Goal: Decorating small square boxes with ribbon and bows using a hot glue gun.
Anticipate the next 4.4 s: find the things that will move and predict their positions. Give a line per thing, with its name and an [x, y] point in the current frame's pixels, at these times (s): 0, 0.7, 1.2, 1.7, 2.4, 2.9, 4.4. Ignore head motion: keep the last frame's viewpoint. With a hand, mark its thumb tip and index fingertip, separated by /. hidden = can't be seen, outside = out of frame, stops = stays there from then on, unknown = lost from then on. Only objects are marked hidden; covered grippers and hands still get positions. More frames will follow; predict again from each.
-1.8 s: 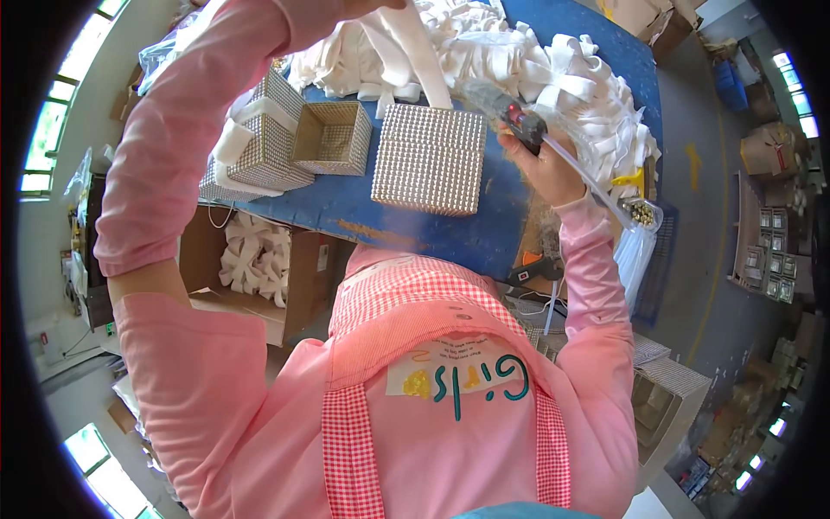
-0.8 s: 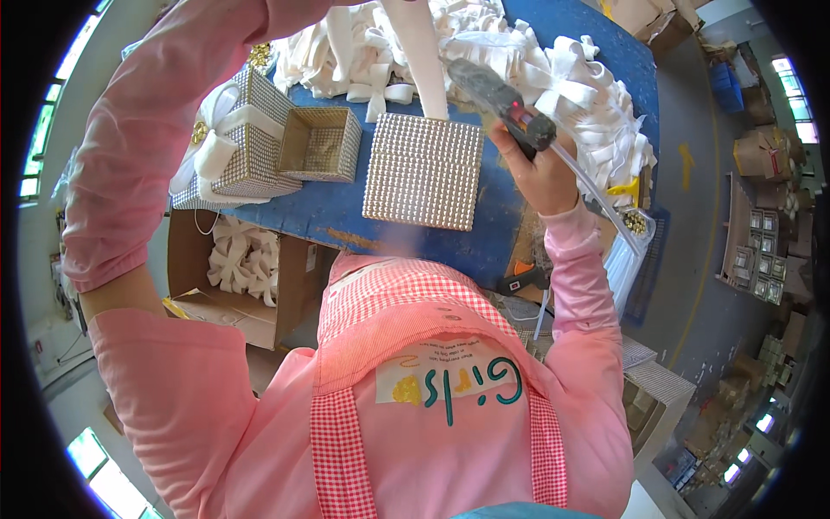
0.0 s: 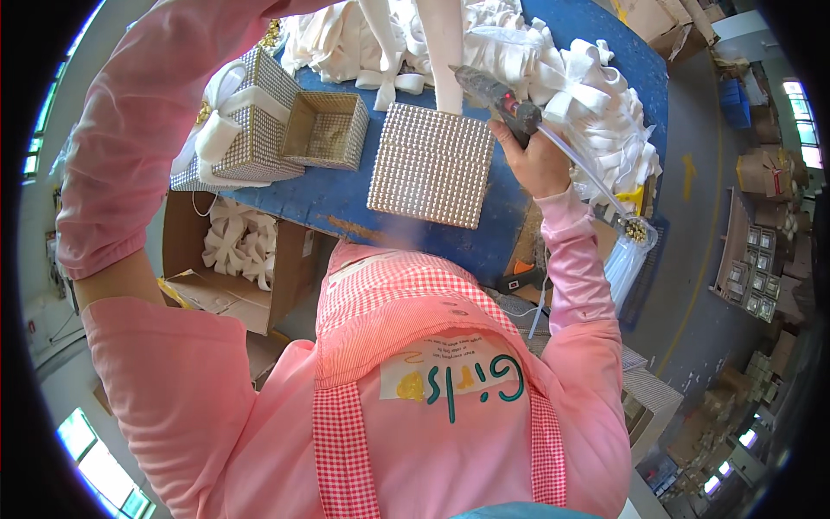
hot glue gun: [503, 104] [492, 116] [487, 128] [511, 175] [502, 180] [499, 183] [524, 123]
white fuzzy ribbon strip: [441, 36] [437, 41] [437, 50] [423, 170] [434, 163] [431, 178] [438, 158]
left hand: outside outside outside [389, 254]/[396, 247] [425, 248]/[429, 233] [457, 132]/[465, 105] [404, 109]/[400, 104]
right hand: [498, 127]/[514, 118] [490, 136]/[504, 131] [488, 144]/[501, 142] [492, 190]/[500, 183] [484, 194]/[497, 192] [484, 199]/[496, 196] [507, 131]/[513, 132]

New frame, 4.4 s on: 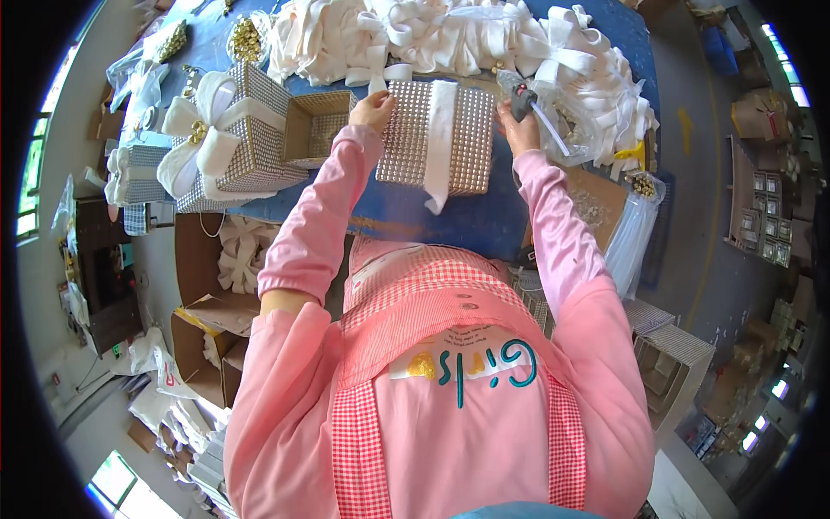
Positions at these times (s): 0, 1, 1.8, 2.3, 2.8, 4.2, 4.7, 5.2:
hot glue gun: [519, 95] [544, 156] [511, 114] [496, 100] [496, 113] [506, 159] [516, 179] [520, 111]
pearl-studded square box: [436, 136] [442, 142] [442, 142] [442, 142] [442, 142] [442, 142] [441, 141] [448, 158]
white fuzzy ribbon strip: [440, 140] [443, 155] [447, 58] [449, 61] [451, 70] [444, 130] [442, 144] [449, 158]
left hand: [399, 98]/[395, 95] [451, 220]/[452, 213] [454, 21]/[439, 29] [462, 26]/[446, 32] [459, 47]/[450, 55] [461, 192]/[464, 153] [390, 180]/[392, 174] [404, 124]/[400, 124]
right hand: [503, 105]/[509, 105] [534, 161]/[532, 162] [511, 137]/[520, 126] [495, 121]/[507, 109] [498, 125]/[496, 130] [498, 169]/[511, 171] [504, 191]/[510, 187] [510, 124]/[519, 123]

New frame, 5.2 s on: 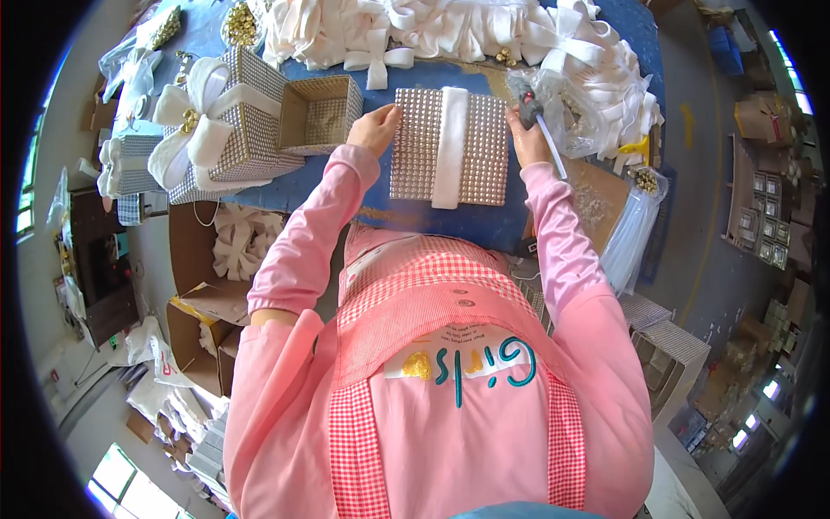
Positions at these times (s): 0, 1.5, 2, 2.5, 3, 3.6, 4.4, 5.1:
hot glue gun: [525, 100] [492, 178] [503, 176] [530, 157] [538, 113] [501, 105] [539, 121] [517, 160]
white fuzzy ribbon strip: [450, 147] [458, 120] [456, 123] [456, 111] [469, 65] [469, 65] [461, 115] [452, 150]
left hand: [403, 111]/[399, 110] [445, 130]/[455, 137] [444, 126]/[454, 134] [449, 94]/[454, 101] [477, 42]/[470, 39] [478, 40]/[470, 39] [460, 138]/[467, 139] [459, 213]/[457, 207]
right hand: [514, 113]/[523, 112] [491, 200]/[508, 190] [501, 198]/[515, 193] [526, 181]/[529, 168] [528, 135]/[541, 128] [500, 118]/[510, 112] [536, 126]/[526, 128] [509, 173]/[523, 168]

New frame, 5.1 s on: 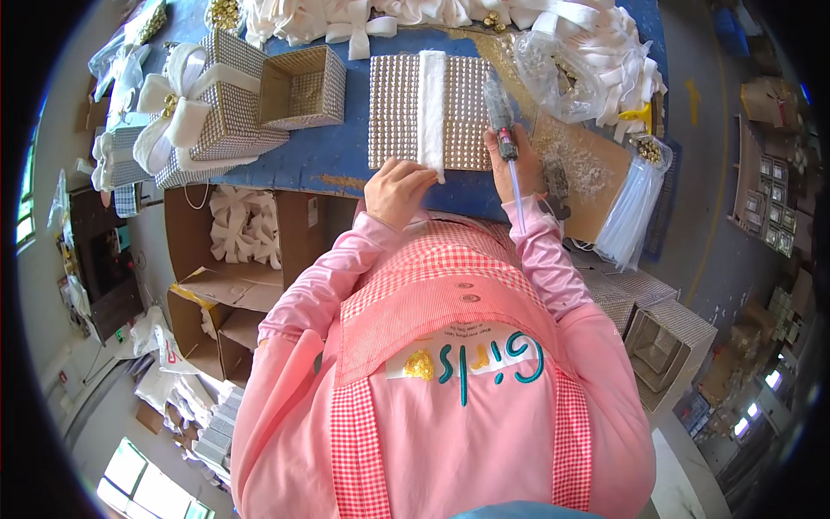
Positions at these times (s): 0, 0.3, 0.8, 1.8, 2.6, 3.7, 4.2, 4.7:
hot glue gun: [502, 121] [501, 118] [495, 114] [528, 152] [494, 20] [585, 161] [588, 190] [588, 187]
pearl-studded square box: [429, 113] [429, 113] [429, 113] [429, 113] [447, 122] [455, 115] stops
white fuzzy ribbon strip: [432, 113] [431, 111] [428, 107] [432, 107] [398, 96] [398, 105] stops
left hand: [442, 178]/[440, 173] [444, 179]/[439, 175] [433, 152]/[437, 156] [404, 177]/[396, 143] [397, 143]/[404, 152] [426, 28]/[434, 31] [500, 17]/[507, 17] outside
right hand: [493, 134]/[509, 129] [493, 134]/[508, 126] [488, 133]/[505, 125] [521, 162]/[521, 154] [487, 35]/[487, 36] [586, 163]/[571, 163] [584, 197]/[574, 194] [587, 192]/[575, 188]

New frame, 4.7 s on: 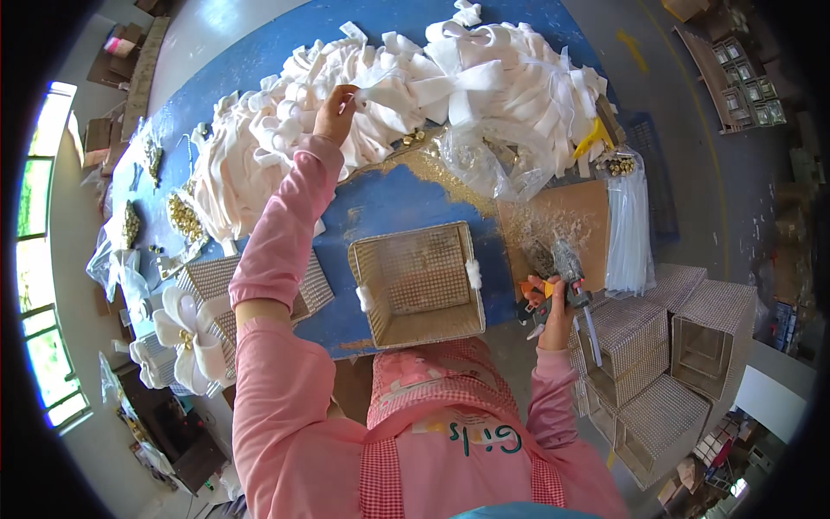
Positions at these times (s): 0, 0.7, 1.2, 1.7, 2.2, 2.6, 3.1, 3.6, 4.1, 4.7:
hot glue gun: [568, 272] [597, 261] [628, 293] [487, 317] [478, 313] [469, 320] [476, 314] [479, 318] [480, 324] [487, 327]
white fuzzy ribbon strip: [370, 96] [421, 251] [537, 381] [462, 359] [436, 361] [431, 363] stops
right hand: [568, 280]/[557, 279] [598, 267]/[586, 264] [625, 316]/[607, 302] [472, 349]/[480, 334] [488, 324]/[494, 328] [477, 329]/[491, 337] [481, 327]/[505, 334] [485, 331]/[504, 333] [487, 337]/[493, 322] [490, 343]/[501, 334]

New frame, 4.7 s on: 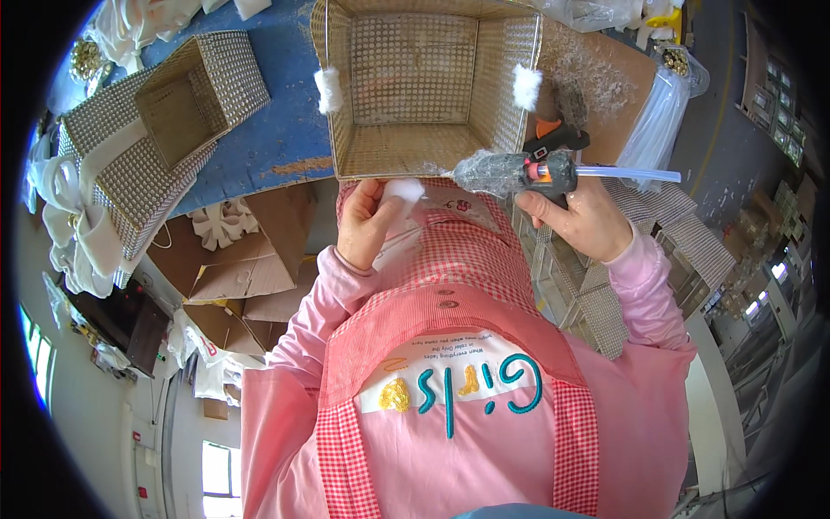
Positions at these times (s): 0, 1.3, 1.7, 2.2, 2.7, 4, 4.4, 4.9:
hot glue gun: [519, 173] [481, 166] [427, 119] [423, 115] [612, 137] [607, 125] [592, 110] [522, 3]
pearl-studded square box: [427, 86] [427, 86] [427, 86] [427, 86] [429, 81] [358, 20] [349, 45] [349, 45]
white fuzzy ribbon strip: [328, 90] [328, 90] [328, 90] [328, 90] [321, 64] [345, 113] [399, 128] [399, 128]
white fuzzy ribbon strip: [402, 199] [439, 231] [425, 165] [433, 254] [422, 185] [385, 52] [343, 138] hidden
left hand: [403, 198]/[405, 176] [448, 239]/[424, 194] [430, 171]/[409, 166] [438, 173]/[446, 159] [432, 152]/[436, 145] [429, 106]/[417, 90] [386, 211]/[397, 195] unknown
right hand: [525, 200]/[533, 187] [466, 219]/[476, 197] [450, 150]/[464, 125] [446, 137]/[455, 114] [582, 169]/[593, 159] [585, 152]/[586, 142] [577, 138]/[581, 126] [524, 48]/[544, 5]

